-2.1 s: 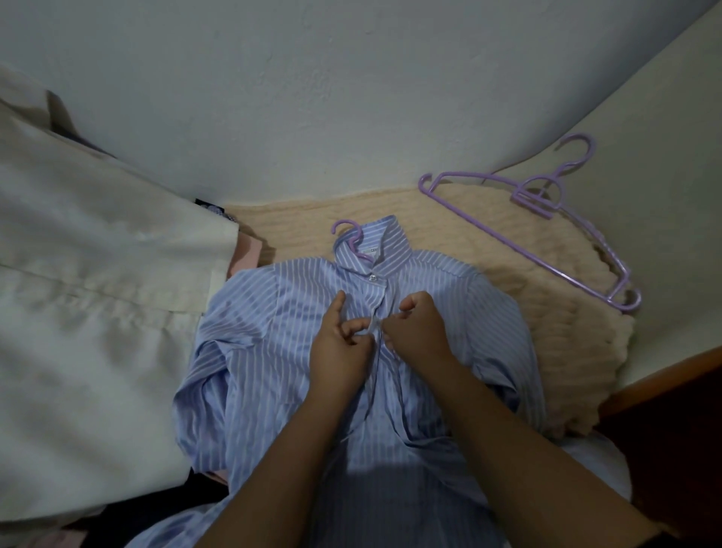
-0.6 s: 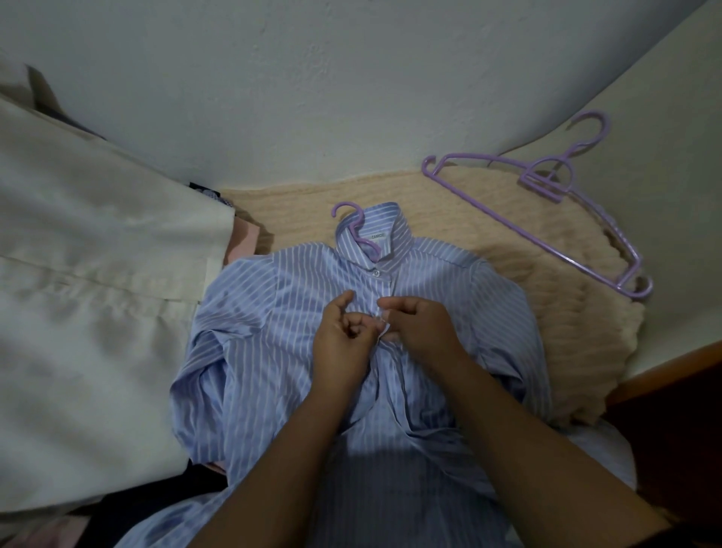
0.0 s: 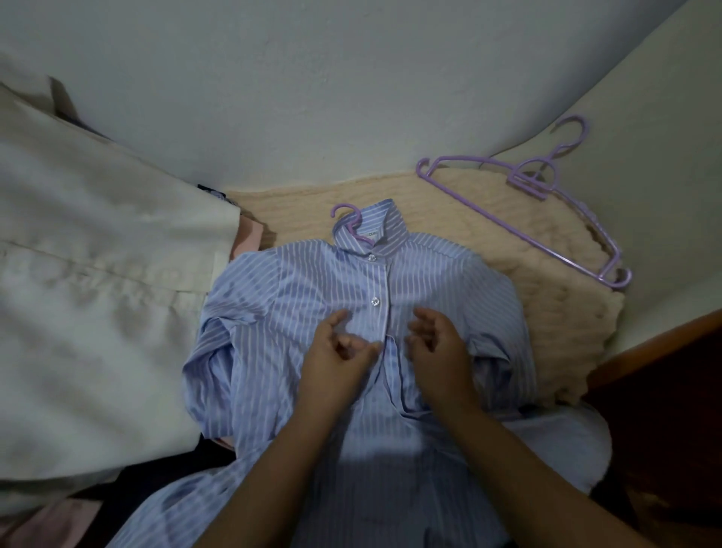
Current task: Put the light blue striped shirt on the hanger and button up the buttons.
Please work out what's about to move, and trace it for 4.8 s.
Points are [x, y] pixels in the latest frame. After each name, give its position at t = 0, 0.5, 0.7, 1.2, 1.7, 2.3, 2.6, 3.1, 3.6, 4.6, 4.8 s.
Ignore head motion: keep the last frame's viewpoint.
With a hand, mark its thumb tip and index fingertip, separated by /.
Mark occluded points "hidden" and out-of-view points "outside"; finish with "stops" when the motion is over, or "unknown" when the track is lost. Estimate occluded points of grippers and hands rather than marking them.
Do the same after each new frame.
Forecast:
light blue striped shirt: [370, 379] [371, 394] [370, 392] [368, 392] [370, 398] [370, 398] [370, 399] [370, 399] [370, 397] [362, 324] [363, 320]
left hand: [376, 341]/[347, 309] [355, 359]/[334, 331] [358, 356]/[335, 327] [357, 354]/[336, 323] [366, 356]/[348, 328] [367, 355]/[345, 329] [374, 359]/[350, 329] [379, 363]/[352, 331] [367, 356]/[349, 332] [342, 261]/[325, 233] [349, 275]/[334, 242]
right hand: [410, 332]/[410, 309] [405, 370]/[403, 348] [393, 348]/[397, 335] [383, 349]/[394, 335] [388, 352]/[395, 340] [383, 351]/[369, 353] [379, 351]/[369, 347] [377, 354]/[370, 352] [378, 349]/[372, 345] [398, 259]/[405, 248] [401, 259]/[409, 242]

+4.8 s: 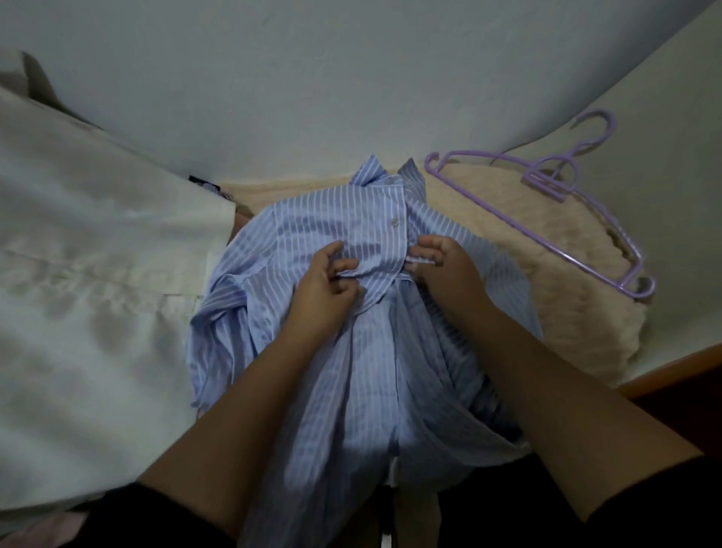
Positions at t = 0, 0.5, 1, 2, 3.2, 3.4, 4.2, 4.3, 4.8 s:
light blue striped shirt: [367, 328] [374, 340] [375, 334] [375, 339] [372, 336] [372, 335] [373, 326] [373, 328] [375, 338]
left hand: [353, 280]/[338, 243] [366, 383]/[346, 337] [357, 346]/[342, 309] [372, 344]/[351, 318] [376, 353]/[352, 341] [353, 350]/[328, 321] [349, 288]/[332, 237] [356, 303]/[344, 259] [356, 350]/[343, 307]
right hand: [410, 262]/[418, 244] [399, 373]/[403, 349] [399, 340]/[402, 321] [394, 344]/[373, 329] [389, 345]/[374, 343] [392, 342]/[382, 318] [405, 281]/[399, 253] [411, 293]/[405, 257] [392, 366]/[409, 339]

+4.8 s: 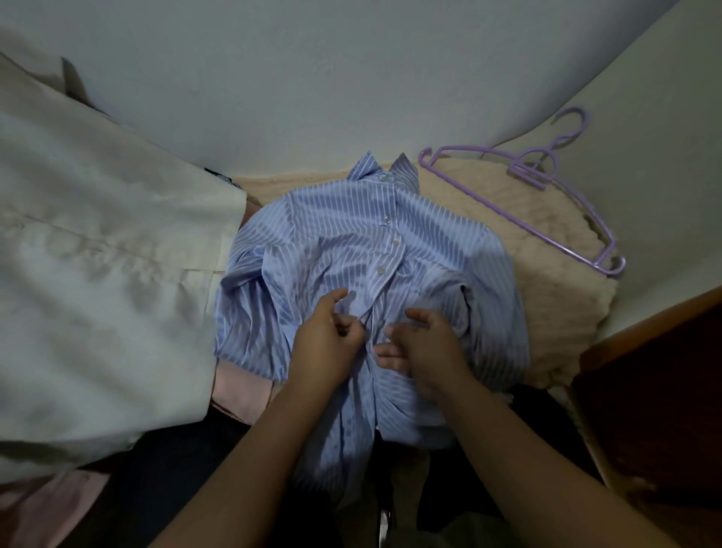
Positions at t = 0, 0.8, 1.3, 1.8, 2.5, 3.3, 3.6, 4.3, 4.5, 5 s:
left hand: [355, 316]/[343, 279] [365, 318]/[343, 289] [367, 318]/[347, 297] [375, 318]/[352, 293] [378, 323]/[357, 297] [370, 322]/[349, 296] [384, 342]/[358, 296] [371, 322]/[352, 289] stops
right hand: [387, 331]/[403, 311] [381, 323]/[400, 307] [388, 321]/[395, 311] [379, 310]/[396, 305] [388, 310]/[415, 311] [389, 322]/[405, 312] [383, 328]/[401, 306] [401, 309]/[409, 303] [408, 308]/[413, 302] [398, 311]/[412, 298]

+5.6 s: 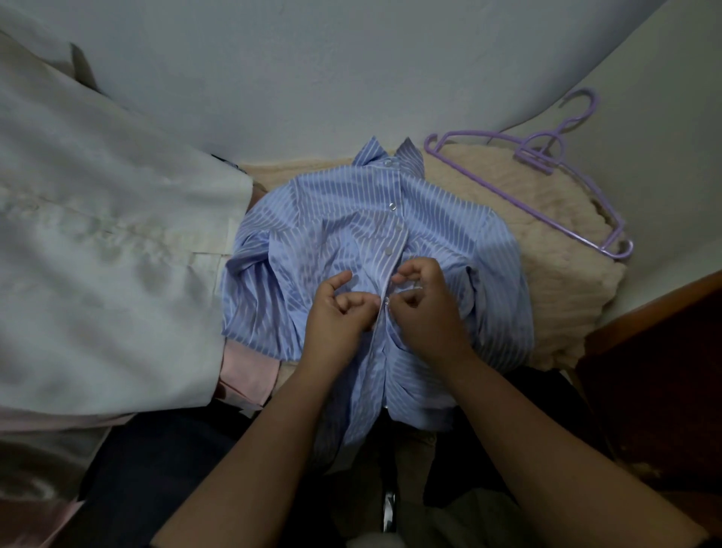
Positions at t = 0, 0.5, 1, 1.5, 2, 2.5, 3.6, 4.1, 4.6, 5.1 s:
left hand: [375, 299]/[352, 273] [380, 299]/[351, 270] [371, 303]/[352, 286] [330, 297]/[323, 270] [353, 241]/[337, 201] [361, 284]/[348, 244] [377, 283]/[348, 254] [374, 281]/[345, 255] [384, 283]/[355, 257] [393, 284]/[367, 261]
right hand: [394, 292]/[397, 274] [388, 292]/[379, 280] [383, 297]/[393, 280] [413, 292]/[421, 267] [437, 217]/[443, 190] [423, 286]/[434, 252] [391, 304]/[404, 270] [400, 285]/[417, 268] [413, 282]/[421, 261] [404, 295]/[431, 271]

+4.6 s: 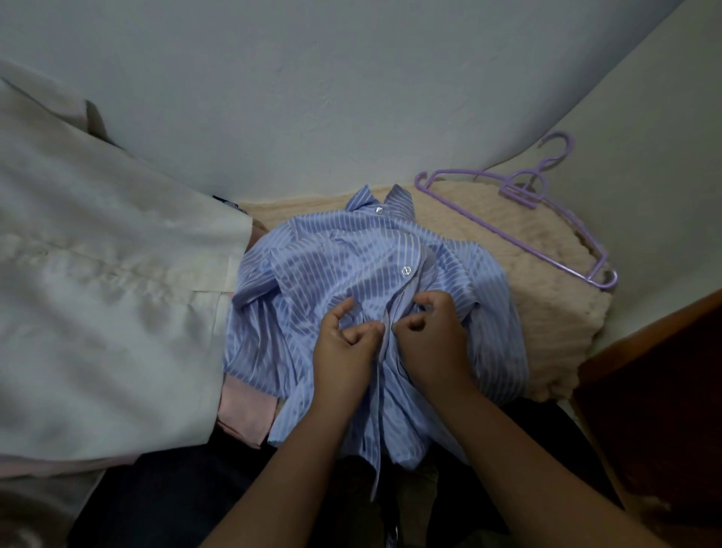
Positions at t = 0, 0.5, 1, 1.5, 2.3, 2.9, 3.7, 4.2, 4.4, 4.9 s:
left hand: [379, 318]/[350, 293] [387, 319]/[362, 297] [381, 321]/[361, 302] [374, 325]/[364, 306] [383, 318]/[364, 296] [393, 321]/[373, 296] [368, 324]/[349, 301] [361, 316]/[318, 280] [344, 277]/[317, 249] [369, 271]/[344, 225]
right hand: [407, 317]/[414, 296] [399, 329]/[423, 306] [398, 326]/[426, 313] [394, 322]/[425, 311] [398, 321]/[412, 320] [396, 316]/[396, 314] [393, 316]/[406, 307] [376, 313]/[385, 287] [391, 272]/[408, 251] [403, 252]/[407, 232]

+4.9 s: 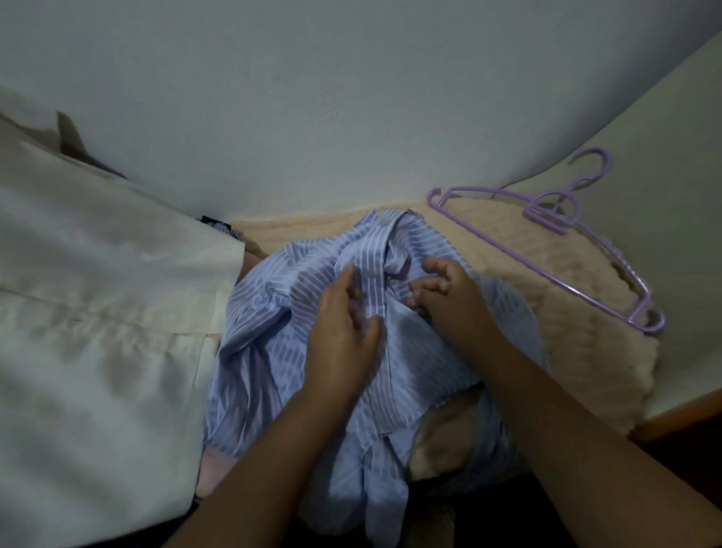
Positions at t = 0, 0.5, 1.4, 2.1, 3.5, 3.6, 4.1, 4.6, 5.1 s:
light blue striped shirt: [381, 350] [376, 360] [372, 371] [380, 378] [381, 390] [378, 389] [381, 390] [380, 385] [381, 381]
left hand: [377, 315]/[349, 261] [355, 365]/[324, 309] [330, 375]/[321, 328] [364, 374]/[328, 336] [356, 372]/[334, 335] [348, 366]/[330, 336] [365, 381]/[331, 339] [377, 386]/[346, 349] [372, 381]/[346, 347]
right hand: [416, 290]/[421, 266] [385, 351]/[390, 336] [401, 357]/[407, 324] [392, 361]/[390, 361] [376, 367]/[414, 368] [381, 368]/[409, 371] [376, 376]/[358, 362] [387, 371]/[381, 358] [390, 368]/[382, 359]

